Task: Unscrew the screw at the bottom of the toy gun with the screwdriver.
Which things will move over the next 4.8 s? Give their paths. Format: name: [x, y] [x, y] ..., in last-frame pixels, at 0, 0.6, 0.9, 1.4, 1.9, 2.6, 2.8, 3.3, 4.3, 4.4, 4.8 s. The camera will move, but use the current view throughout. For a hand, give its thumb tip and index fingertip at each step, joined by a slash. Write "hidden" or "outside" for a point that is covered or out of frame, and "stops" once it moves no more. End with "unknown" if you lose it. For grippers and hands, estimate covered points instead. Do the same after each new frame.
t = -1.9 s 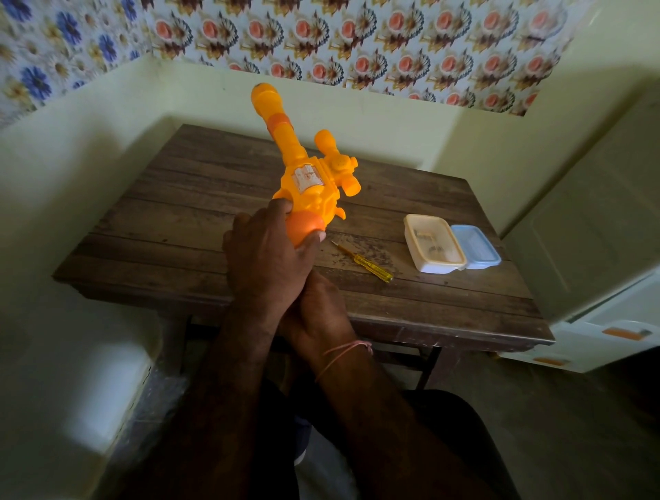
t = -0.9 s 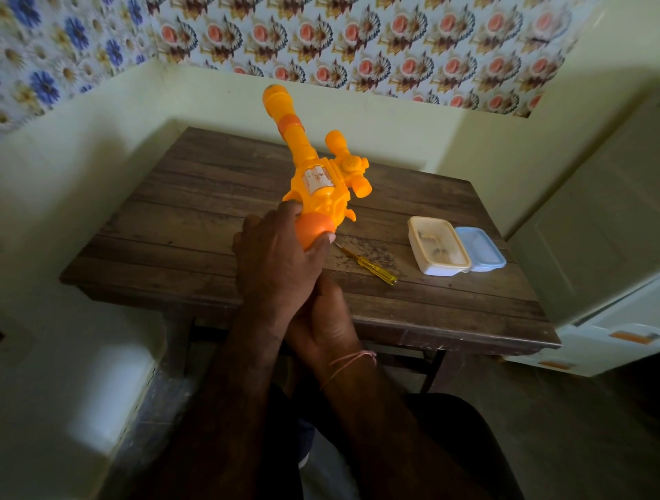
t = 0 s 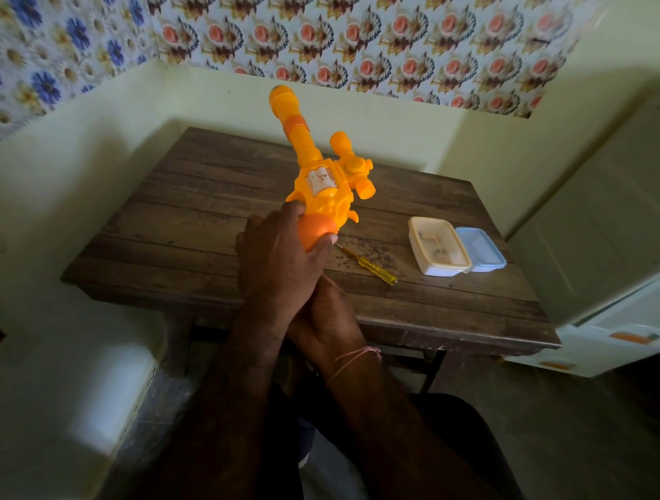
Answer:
orange toy gun: [322, 192] [315, 194] [314, 185] [320, 193] [317, 186] [240, 184] [241, 189] [247, 191] stops
yellow screwdriver: [368, 265] [368, 265] [368, 265] [368, 265] [368, 265] [368, 265] [361, 261] [314, 237] [309, 253] stops
left hand: [335, 233]/[301, 209] [331, 234]/[297, 211] [330, 233]/[296, 211] [335, 237]/[301, 214] [337, 233]/[303, 210] [239, 203]/[257, 204] [238, 204]/[260, 208] [240, 218]/[259, 211] [245, 213]/[261, 214] [246, 213]/[260, 216] [250, 217]/[263, 214]
right hand: [299, 261]/[279, 257] [302, 261]/[277, 256] [325, 265]/[282, 255] [301, 268]/[281, 259] [298, 264]/[276, 253] [374, 266]/[376, 252] [375, 275]/[380, 261] [333, 245]/[331, 236] [328, 255]/[325, 249] [328, 257]/[324, 249] [332, 259]/[324, 248]

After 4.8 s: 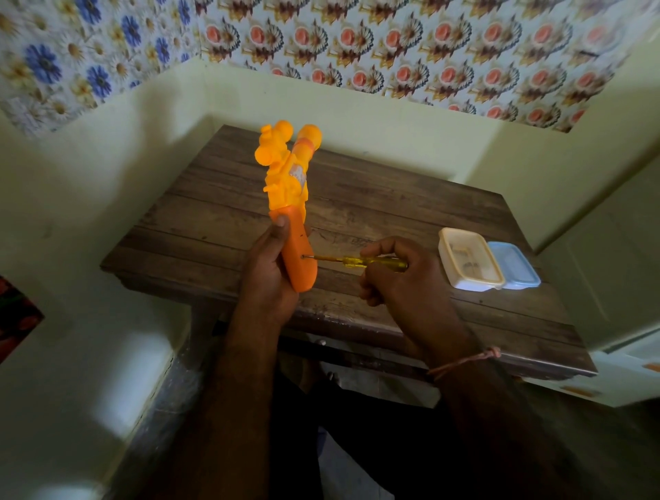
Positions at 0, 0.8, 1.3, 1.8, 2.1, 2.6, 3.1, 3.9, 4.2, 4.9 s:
yellow screwdriver: [359, 261] [356, 258] [357, 256] [353, 254] [353, 251] [348, 252] [346, 257] [354, 248] stops
right hand: [368, 267]/[362, 255] [366, 244]/[361, 251] [367, 250]/[360, 247] [354, 233]/[353, 240] [352, 259]/[350, 241] [347, 258]/[346, 240] [348, 248]/[352, 244] [354, 246]/[358, 236] [362, 235]/[362, 232] [369, 259]/[361, 236]

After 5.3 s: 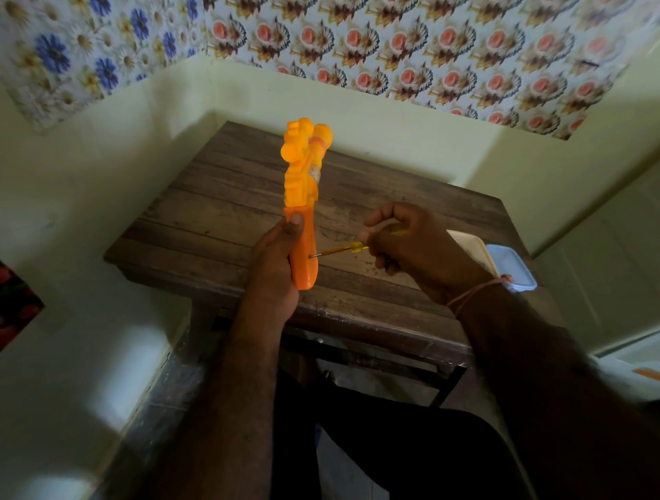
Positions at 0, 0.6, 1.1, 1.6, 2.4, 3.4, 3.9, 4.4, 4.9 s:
orange toy gun: [302, 188] [302, 187] [300, 187] [299, 187] [293, 187] [291, 187] [319, 185] [359, 194] [357, 195]
yellow screwdriver: [358, 246] [358, 247] [358, 247] [358, 248] [354, 247] [389, 274] [395, 277] [402, 280] [402, 280]
left hand: [299, 218]/[303, 211] [296, 218]/[303, 209] [294, 218]/[301, 210] [294, 220]/[304, 212] [289, 218]/[297, 209] [289, 217]/[301, 210] [322, 214]/[328, 219] [367, 234]/[336, 212] [363, 237]/[330, 206]
right hand: [362, 235]/[366, 227] [366, 253]/[366, 228] [366, 254]/[365, 228] [364, 234]/[367, 228] [359, 253]/[361, 229] [397, 274]/[396, 272] [364, 254]/[355, 247] [336, 261]/[322, 258] [339, 266]/[317, 256]

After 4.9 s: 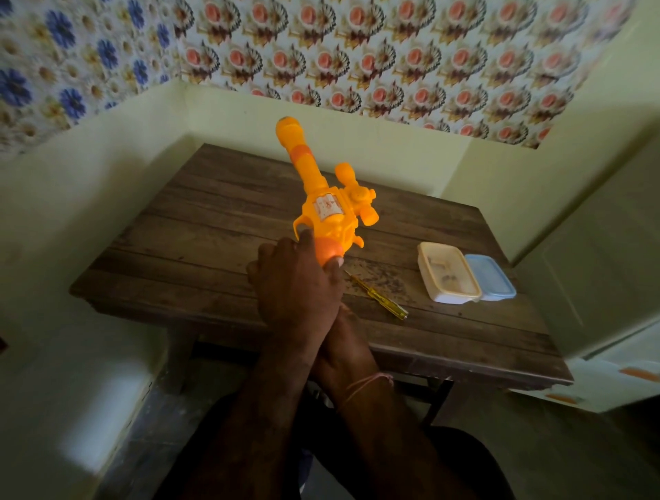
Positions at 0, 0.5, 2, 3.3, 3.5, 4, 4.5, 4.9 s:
orange toy gun: [329, 214] [330, 212] [330, 208] [335, 205] [331, 204] [331, 207] [312, 198] [248, 198]
left hand: [338, 255]/[303, 226] [340, 254]/[305, 224] [339, 249]/[301, 216] [342, 250]/[306, 213] [337, 250]/[302, 217] [338, 249]/[303, 215] [323, 231]/[312, 232] [242, 231]/[269, 225]
right hand: [314, 287]/[293, 277] [314, 285]/[289, 277] [314, 283]/[289, 275] [315, 281]/[291, 273] [311, 281]/[289, 273] [312, 280]/[290, 273] [303, 277]/[283, 275] [365, 269]/[362, 269]

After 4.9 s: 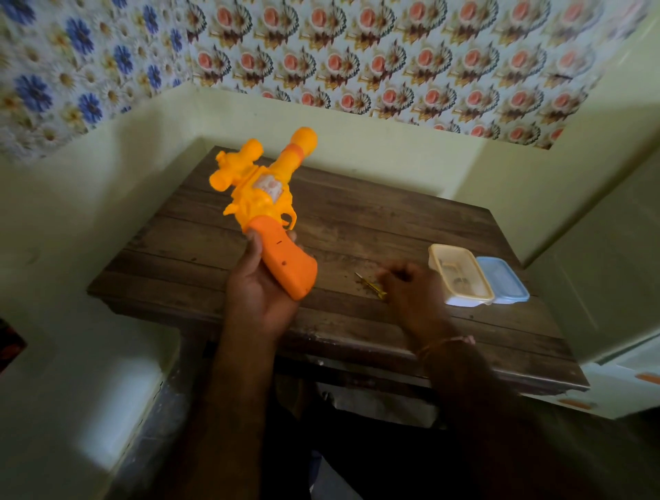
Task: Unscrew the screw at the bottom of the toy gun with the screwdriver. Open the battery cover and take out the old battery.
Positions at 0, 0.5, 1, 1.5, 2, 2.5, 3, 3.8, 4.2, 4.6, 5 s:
orange toy gun: [262, 201] [240, 207] [260, 208] [266, 221] [264, 241] [218, 228] [219, 219] [267, 233] [272, 230] stops
yellow screwdriver: [381, 294] [381, 294] [381, 294] [381, 294] [381, 294] [381, 294] [381, 294] [381, 249] [335, 284] [328, 281] [327, 284]
orange battery cover: [288, 260] [272, 260] [295, 267] [302, 268] [301, 282] [335, 258] [319, 266] stops
left hand: [256, 233]/[281, 228] [241, 245]/[267, 229] [271, 246]/[290, 236] [281, 248]/[307, 240] [279, 255]/[308, 252] [237, 243]/[253, 232] [218, 234]/[251, 234] [255, 245]/[295, 254] [259, 242]/[297, 247] [260, 242]/[302, 245] [262, 241]/[304, 246]
right hand: [377, 271]/[374, 271] [400, 284]/[396, 283] [330, 269]/[333, 254] [309, 293]/[317, 259] [317, 306]/[314, 273] [338, 259]/[335, 255] [333, 259]/[345, 257] [365, 261]/[373, 242] [321, 280]/[315, 274] [313, 276]/[305, 275] [307, 270]/[305, 275]

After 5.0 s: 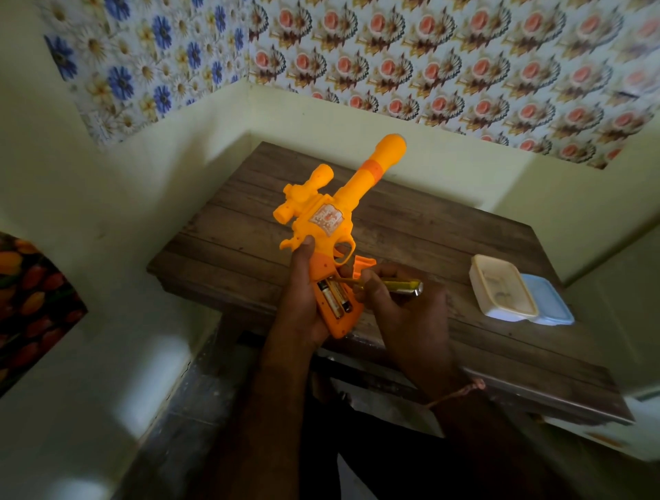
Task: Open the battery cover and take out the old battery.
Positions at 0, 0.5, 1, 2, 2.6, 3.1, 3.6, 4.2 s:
left hand: [314, 237]/[351, 246] [319, 236]/[352, 253] [312, 237]/[349, 253] [314, 234]/[352, 247] [318, 238]/[350, 252] [314, 236]/[350, 245] [325, 228]/[352, 243] [318, 231]/[350, 250]
right hand: [365, 269]/[361, 274] [357, 273]/[360, 271] [354, 277]/[352, 280] [360, 282]/[360, 273] [354, 289]/[351, 278] [356, 275]/[351, 270] [367, 283]/[360, 276] [357, 291]/[350, 281]

